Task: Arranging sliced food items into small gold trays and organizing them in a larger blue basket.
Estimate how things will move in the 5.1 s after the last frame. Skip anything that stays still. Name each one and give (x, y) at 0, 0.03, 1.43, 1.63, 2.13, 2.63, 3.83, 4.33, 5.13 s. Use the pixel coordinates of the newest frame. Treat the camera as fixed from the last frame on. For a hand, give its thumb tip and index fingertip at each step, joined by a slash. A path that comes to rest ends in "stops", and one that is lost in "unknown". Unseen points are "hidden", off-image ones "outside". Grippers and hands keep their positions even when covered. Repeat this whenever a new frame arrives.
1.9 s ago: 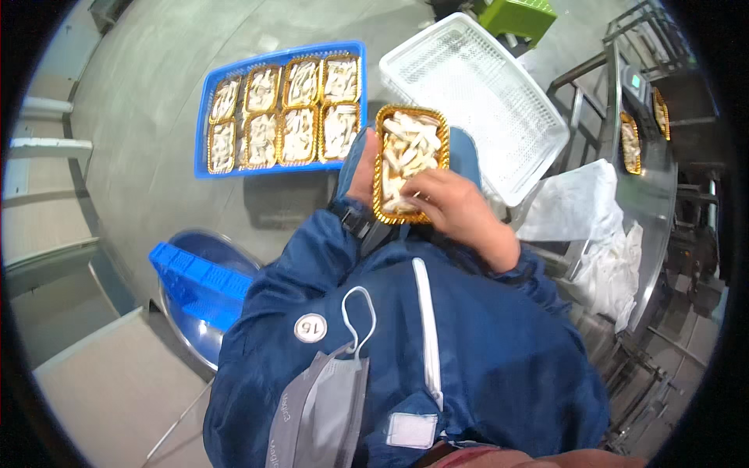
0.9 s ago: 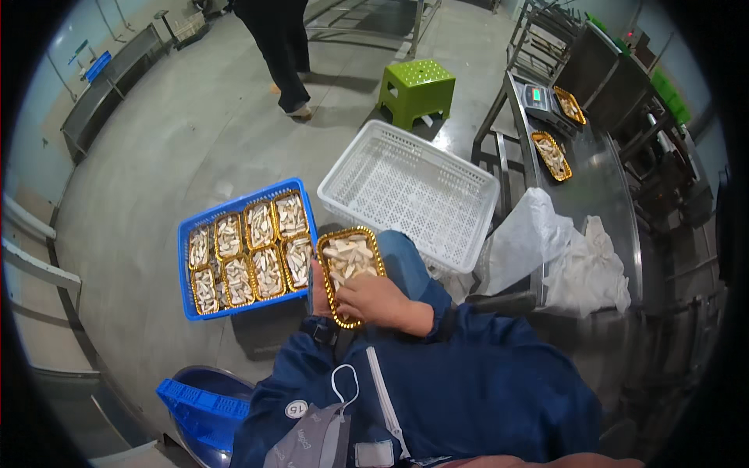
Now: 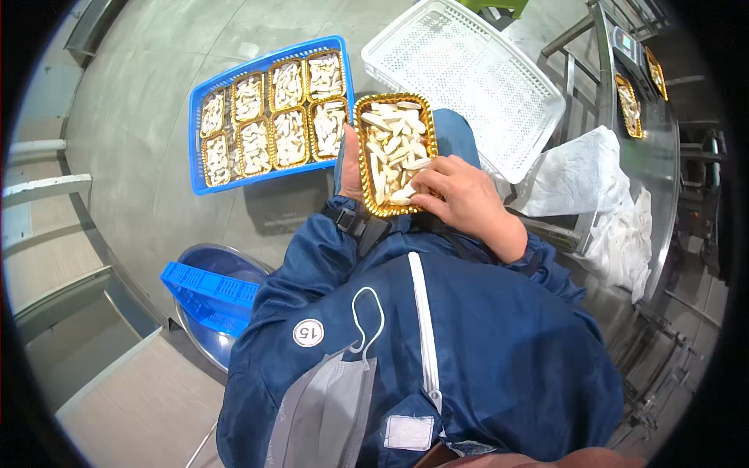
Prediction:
right hand: (420, 194)/(419, 180) (421, 194)/(419, 179) (408, 152)/(407, 146) (409, 138)/(409, 131) (409, 125)/(408, 120) (391, 140)/(400, 130) (437, 119)/(435, 110) (408, 132)/(404, 122) (408, 143)/(411, 139)

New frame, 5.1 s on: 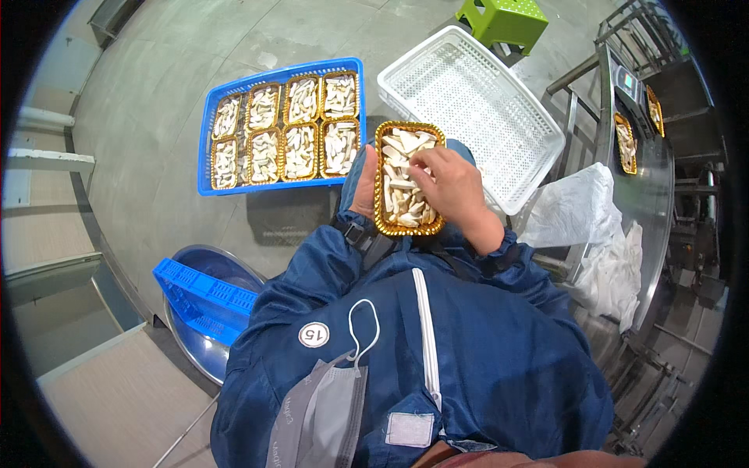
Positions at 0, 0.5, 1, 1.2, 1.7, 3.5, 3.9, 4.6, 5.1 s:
gold tray of sliced mushrooms: (410, 178) (411, 177) (411, 179) (407, 177) (404, 182) (322, 85) (331, 83) stops
left hand: (367, 144)/(420, 142) (367, 144)/(421, 143) (365, 146)/(419, 143) (367, 144)/(420, 139) (379, 145)/(424, 144) (332, 102)/(333, 102) (334, 101)/(339, 103) (331, 109)/(338, 121) (341, 182)/(335, 186)
right hand: (419, 167)/(422, 163) (427, 166)/(423, 157) (433, 159)/(432, 153) (424, 171)/(423, 164) (449, 171)/(452, 170) (478, 182)/(476, 180) (478, 183)/(476, 180) (458, 178)/(456, 174) (468, 163)/(465, 154)

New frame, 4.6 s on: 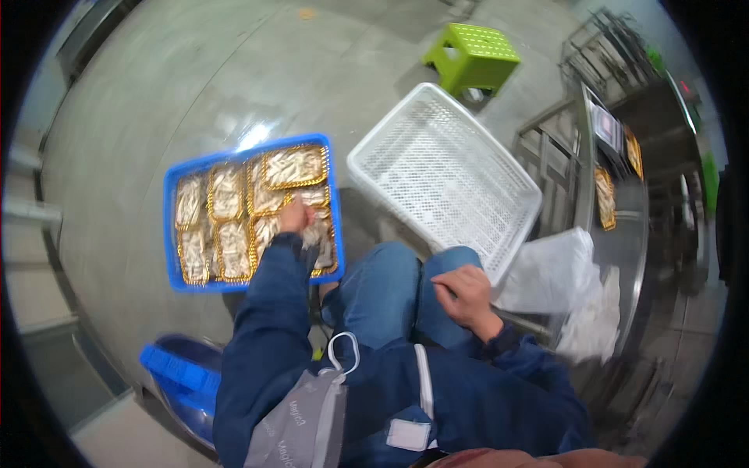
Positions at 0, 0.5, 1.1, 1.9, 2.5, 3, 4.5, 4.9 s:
gold tray of sliced mushrooms: (605, 197) (605, 197) (605, 197) (599, 202) (608, 231) (428, 315) (432, 308) (431, 308)
left hand: (296, 193)/(304, 206) (318, 285)/(312, 287) (262, 328)/(265, 332) (265, 304)/(269, 308) (348, 259)/(357, 254) (361, 270)/(389, 260) (381, 270)/(409, 264) (381, 268)/(408, 264)
right hand: (440, 284)/(438, 281) (449, 267)/(446, 257) (589, 202)/(581, 206) (590, 214)/(587, 209) (591, 243)/(588, 244) (453, 296)/(452, 295) (420, 288)/(421, 278) (422, 283)/(420, 275)

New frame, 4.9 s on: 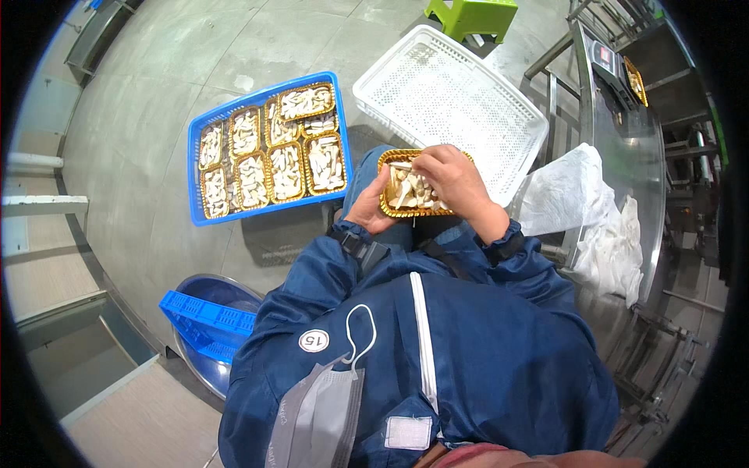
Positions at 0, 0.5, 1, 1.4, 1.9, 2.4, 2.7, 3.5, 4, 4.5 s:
left hand: (383, 165)/(411, 165) (383, 162)/(414, 163) (382, 163)/(413, 164) (382, 163)/(413, 164) (383, 162)/(414, 164) (374, 163)/(407, 166) (387, 165)/(413, 167) (406, 180)/(417, 172) (404, 178)/(416, 174) (407, 184)/(417, 175)
right hand: (422, 175)/(419, 165) (409, 174)/(406, 165) (405, 184)/(399, 176) (408, 189)/(404, 179) (415, 178)/(413, 167) (393, 185)/(389, 171) (456, 172)/(455, 162) (426, 184)/(425, 174) (414, 174)/(414, 169) (412, 174)/(411, 167)

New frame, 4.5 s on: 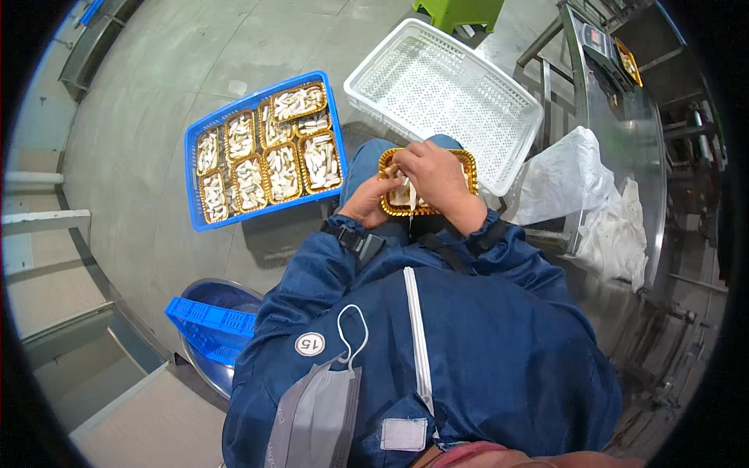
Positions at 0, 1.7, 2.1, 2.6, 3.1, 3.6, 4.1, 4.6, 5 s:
left hand: (401, 177)/(410, 168) (385, 162)/(412, 164) stops
right hand: (405, 167)/(403, 161) (407, 199)/(414, 195) (437, 167)/(436, 160) (468, 151)/(469, 147) (464, 159)/(461, 154) (464, 165)/(464, 159) (454, 173)/(453, 166) (451, 162)/(450, 156) (441, 172)/(446, 166)

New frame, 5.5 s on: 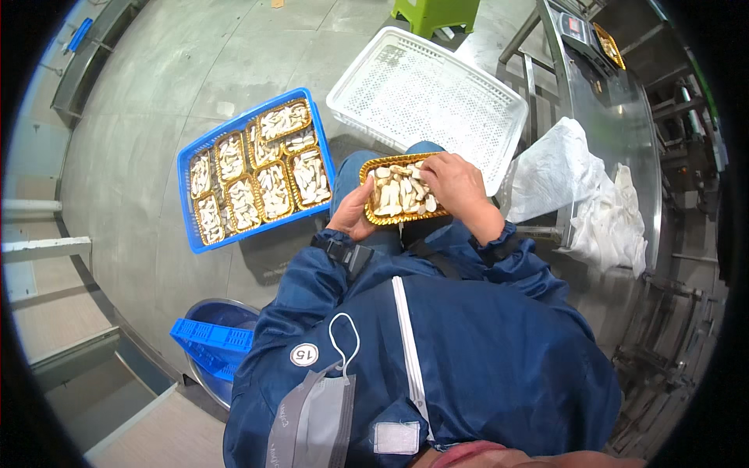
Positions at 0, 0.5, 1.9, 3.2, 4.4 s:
right hand: (426, 172)/(429, 169) (423, 178)/(425, 173) (427, 161)/(427, 158) (442, 203)/(447, 199) (380, 203)/(384, 195)

